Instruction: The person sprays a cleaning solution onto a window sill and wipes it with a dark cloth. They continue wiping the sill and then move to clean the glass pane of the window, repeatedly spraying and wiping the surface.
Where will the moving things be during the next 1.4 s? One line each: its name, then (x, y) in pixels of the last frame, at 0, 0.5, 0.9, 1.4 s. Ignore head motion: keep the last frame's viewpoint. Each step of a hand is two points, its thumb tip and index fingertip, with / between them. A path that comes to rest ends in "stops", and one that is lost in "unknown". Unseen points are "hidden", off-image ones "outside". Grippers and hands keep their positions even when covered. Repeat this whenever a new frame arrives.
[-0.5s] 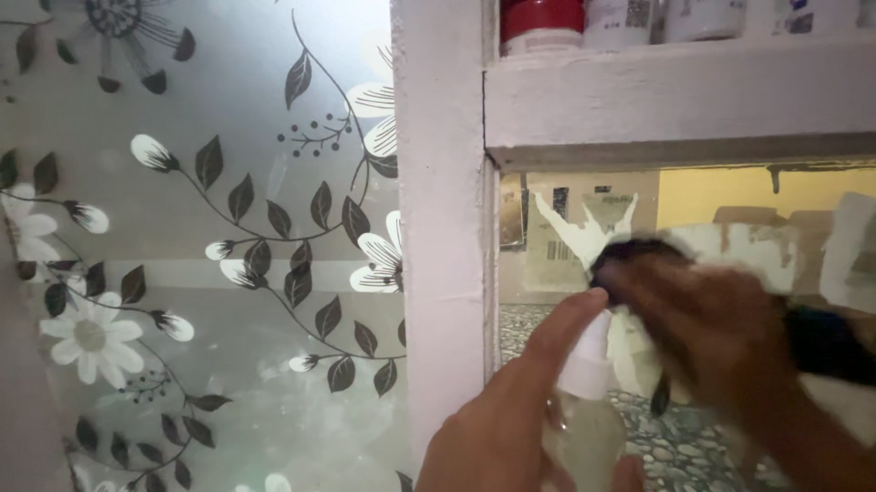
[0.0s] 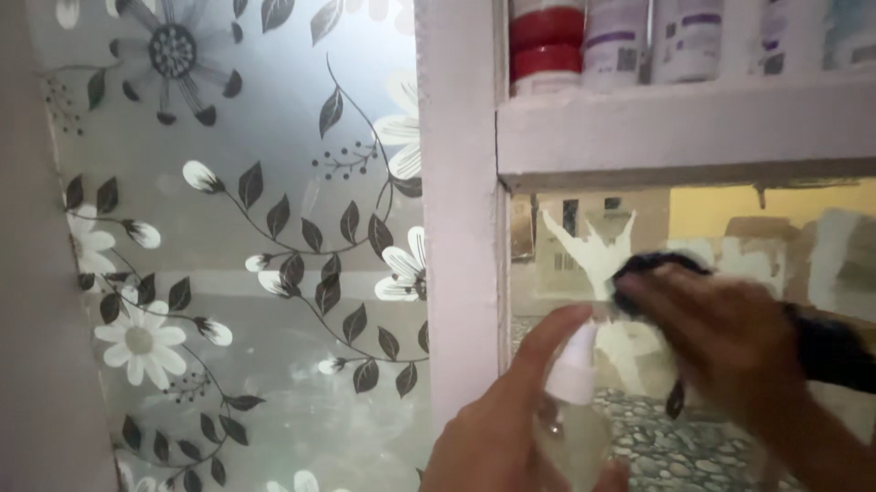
clear spray bottle with white nozzle: (572, 424) (570, 367) (600, 214) (594, 201)
dark cleaning cloth: (732, 312) (868, 167) (836, 132) outside
left hand: (615, 458)/(570, 306) (617, 399)/(565, 238) (657, 235)/(610, 42) (646, 229)/(605, 32)
right hand: (653, 322)/(639, 284) (801, 171)/(821, 117) (698, 103)/(720, 6) (820, 83)/outside

